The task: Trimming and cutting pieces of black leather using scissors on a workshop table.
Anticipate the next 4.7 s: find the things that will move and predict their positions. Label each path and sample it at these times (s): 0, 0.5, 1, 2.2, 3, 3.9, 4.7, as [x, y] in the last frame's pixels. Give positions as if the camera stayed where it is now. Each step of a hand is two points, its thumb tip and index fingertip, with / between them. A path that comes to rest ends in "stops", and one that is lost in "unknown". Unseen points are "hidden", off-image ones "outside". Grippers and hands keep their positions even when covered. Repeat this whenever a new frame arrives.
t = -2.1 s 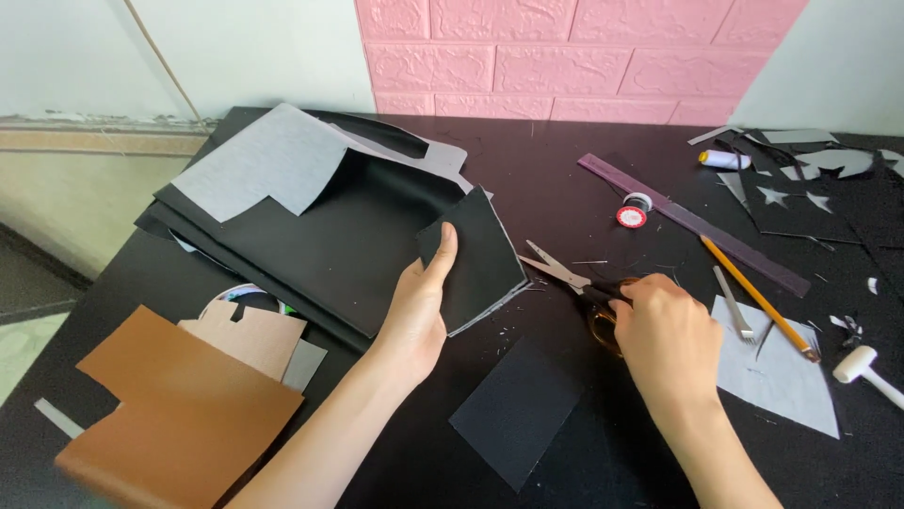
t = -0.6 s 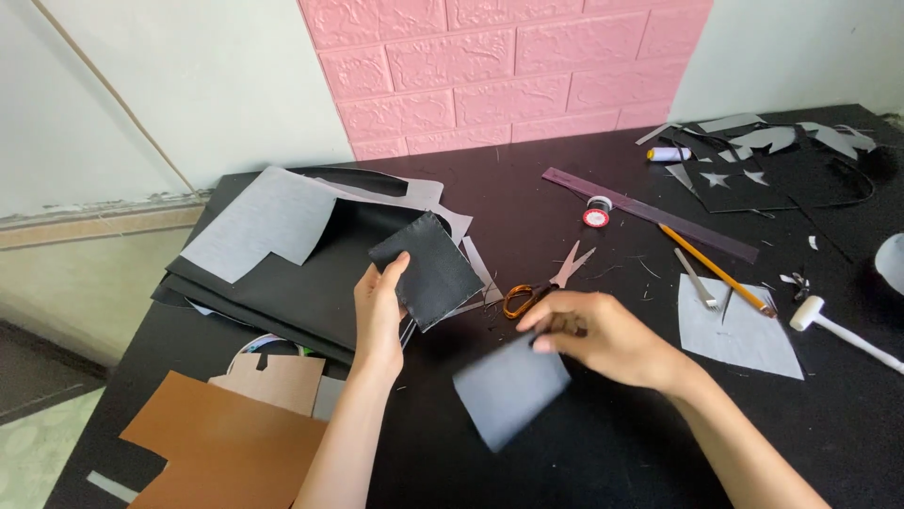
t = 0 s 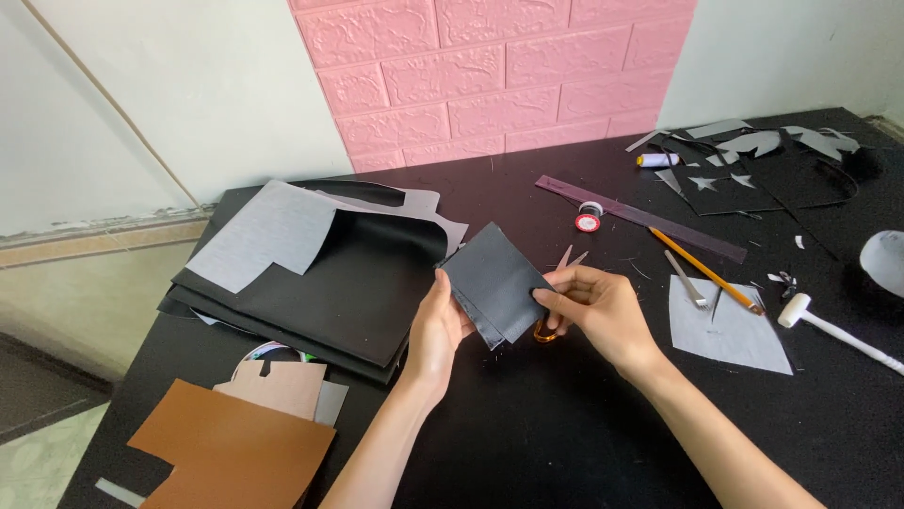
black leather piece with stitched edge: [482, 294] [498, 271] [491, 268] [511, 292] [522, 311] [520, 315] [531, 327]
plain black leather rectangle: [497, 281] [489, 282] [481, 277] [518, 311] [529, 326] [522, 323] [528, 335]
left hand: [437, 267]/[469, 255] [453, 273]/[475, 256] [445, 268]/[470, 251] [485, 288]/[500, 274] [489, 289]/[508, 274] [485, 280]/[510, 270] [490, 279]/[511, 310]
right hand: [540, 299]/[541, 289] [535, 300]/[539, 293] [520, 312]/[521, 315] [536, 281]/[536, 269] [537, 275]/[534, 285] [542, 279]/[536, 288] [538, 283]/[536, 303]

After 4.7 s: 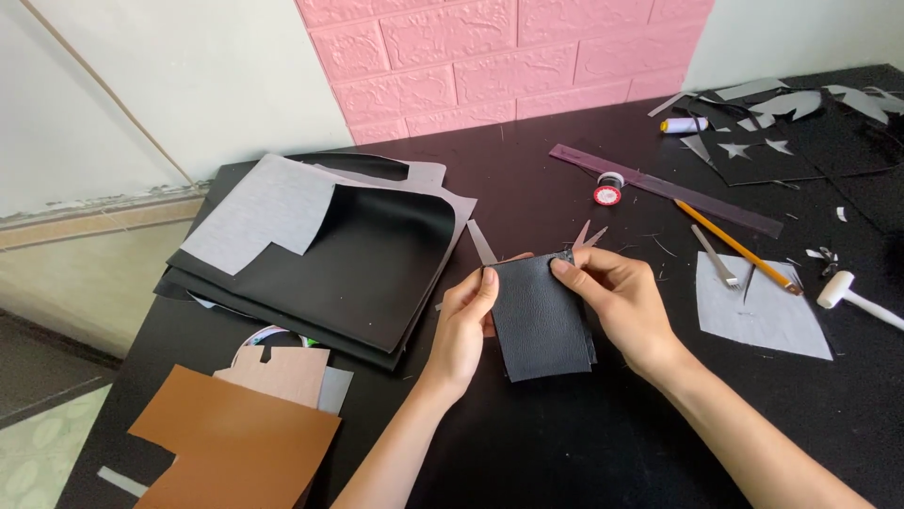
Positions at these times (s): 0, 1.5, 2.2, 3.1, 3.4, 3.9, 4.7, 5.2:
black leather piece with stitched edge: [544, 311] [545, 308] [510, 302] [514, 274] [517, 241] [516, 248] [527, 247] [529, 247]
plain black leather rectangle: [541, 320] [539, 315] [532, 321] [556, 253] [530, 261] [520, 259] [528, 256] [527, 255]
left hand: [498, 258]/[522, 292] [489, 264]/[511, 251] [534, 295]/[522, 285] [471, 272]/[503, 235] [491, 272]/[511, 268] [481, 259]/[490, 243] [459, 253]/[464, 243] [458, 253]/[465, 240]
right hand: [551, 262]/[549, 284] [549, 261]/[543, 268] [535, 286]/[536, 245] [609, 241]/[599, 265] [571, 258]/[577, 267] [538, 265]/[541, 269] [540, 264]/[550, 278] [536, 271]/[551, 277]

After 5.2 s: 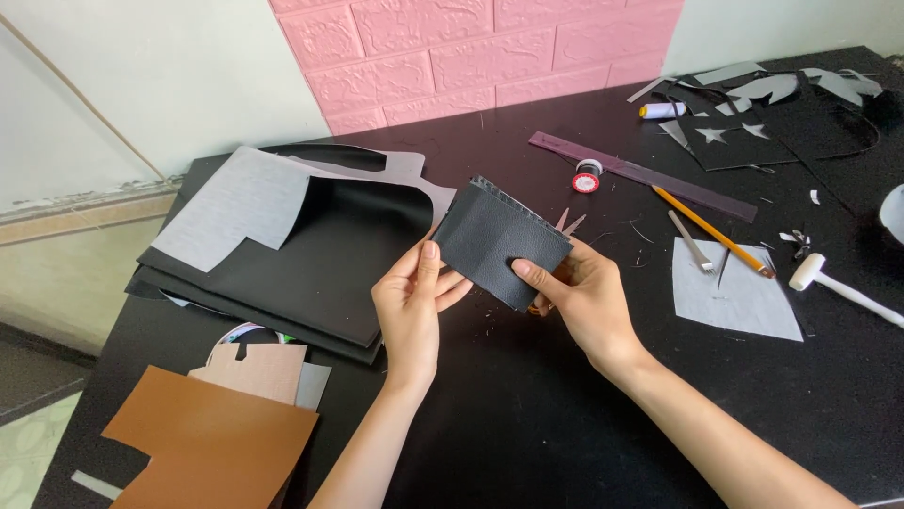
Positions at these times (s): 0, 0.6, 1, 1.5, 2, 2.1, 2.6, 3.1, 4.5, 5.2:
black leather piece with stitched edge: [503, 239] [499, 243] [501, 239] [501, 237] [502, 238] [502, 239] [504, 238] [505, 238] [500, 250] [495, 261]
plain black leather rectangle: [501, 247] [498, 253] [501, 248] [501, 244] [502, 245] [502, 245] [502, 248] [503, 247] [495, 260] [495, 272]
left hand: [431, 247]/[440, 233] [430, 249]/[435, 243] [432, 252]/[440, 247] [427, 250]/[443, 247] [428, 252]/[444, 245] [429, 251]/[445, 243] [431, 251]/[445, 240] [430, 252]/[447, 243] [456, 255]/[470, 246] [450, 250]/[468, 239]
right hand: [510, 263]/[526, 268] [508, 263]/[521, 269] [489, 296]/[502, 297] [491, 296]/[500, 296] [492, 300]/[499, 295] [491, 300]/[500, 296] [489, 305]/[505, 298] [484, 298]/[501, 297] [485, 315]/[496, 312] [481, 294]/[495, 267]

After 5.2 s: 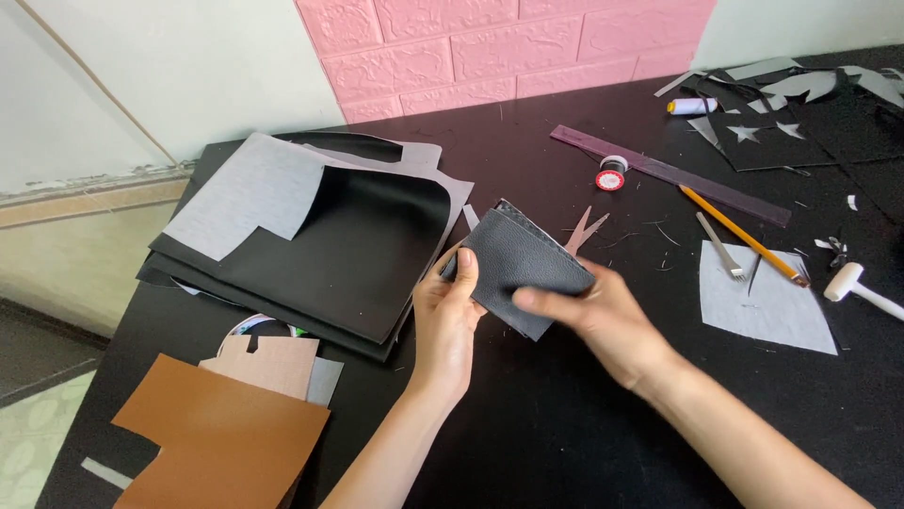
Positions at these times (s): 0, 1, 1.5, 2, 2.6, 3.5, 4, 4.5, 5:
black leather piece with stitched edge: [518, 262] [555, 308] [555, 310] [562, 311] [564, 307] [560, 307] [555, 308] stops
plain black leather rectangle: [517, 273] [552, 324] [550, 324] [556, 322] [558, 319] [556, 319] [551, 321] stops
left hand: [472, 249]/[490, 237] [532, 271]/[547, 274] [531, 269]/[546, 272] [506, 257]/[540, 280] [518, 267]/[544, 292] [521, 271]/[544, 293] [514, 271]/[538, 298] [514, 263]/[527, 303] [507, 265]/[515, 309]
right hand: [503, 296]/[516, 267] [530, 260]/[510, 257] [532, 266]/[506, 258] [535, 261]/[515, 252] [542, 260]/[528, 249] [537, 266]/[529, 252] [537, 263]/[525, 253] [534, 262]/[521, 254] [534, 265]/[524, 261]

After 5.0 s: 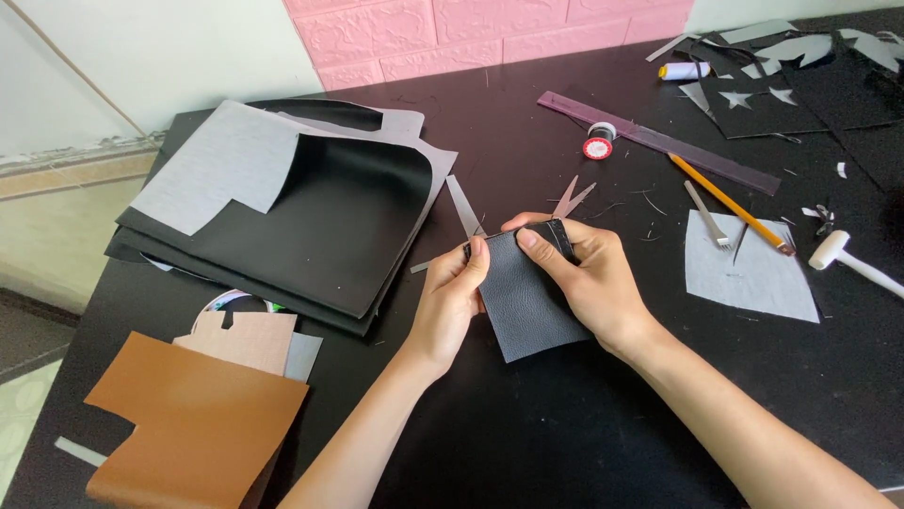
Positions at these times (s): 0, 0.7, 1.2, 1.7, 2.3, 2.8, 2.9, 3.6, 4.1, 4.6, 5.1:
black leather piece with stitched edge: [534, 283] [490, 234] [501, 229] [477, 212] [481, 210] [493, 204] [495, 205] [508, 212] stops
plain black leather rectangle: [530, 294] [484, 246] [494, 240] [473, 224] [475, 222] [489, 214] [489, 215] [498, 231] stops
left hand: [484, 233]/[493, 278] [419, 209]/[467, 216] [418, 235]/[452, 233] [391, 218]/[437, 194] [398, 218]/[434, 191] [415, 201]/[458, 174] [433, 204]/[464, 178] [471, 224]/[488, 201] [475, 220]/[493, 198] [463, 231]/[473, 210] [464, 214]/[465, 196]
right hand: [512, 232]/[502, 229] [486, 297]/[495, 273] [478, 316]/[492, 302] [481, 288]/[482, 277] [493, 277]/[492, 278] [501, 276]/[497, 273] [500, 276]/[496, 272] [523, 217]/[519, 231] [525, 222]/[520, 228] [529, 224]/[527, 227] [526, 224]/[524, 220]

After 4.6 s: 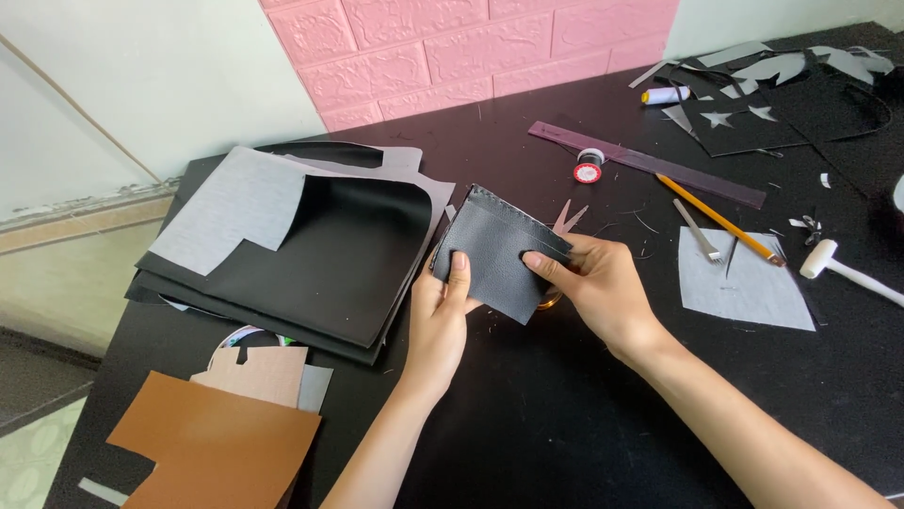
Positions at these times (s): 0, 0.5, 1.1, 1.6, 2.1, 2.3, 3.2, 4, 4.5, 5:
black leather piece with stitched edge: [507, 243] [506, 242] [508, 243] [508, 244] [508, 243] [507, 243] [505, 248] [503, 247] [512, 268] [525, 285]
plain black leather rectangle: [500, 260] [499, 258] [501, 260] [500, 262] [499, 261] [499, 262] [496, 267] [491, 262] [506, 284] [520, 302]
left hand: [462, 260]/[470, 239] [460, 246]/[462, 228] [454, 245]/[464, 227] [455, 244]/[470, 226] [453, 242]/[474, 225] [453, 243]/[474, 229] [461, 247]/[470, 232] [452, 246]/[463, 234] [485, 261]/[500, 255] [496, 274]/[512, 266]
right hand: [522, 251]/[521, 253] [518, 251]/[517, 247] [521, 252]/[520, 247] [518, 257]/[520, 248] [518, 256]/[520, 247] [518, 256]/[520, 247] [511, 259]/[515, 251] [525, 272]/[534, 270] [521, 264]/[525, 243] [535, 249]/[534, 258]

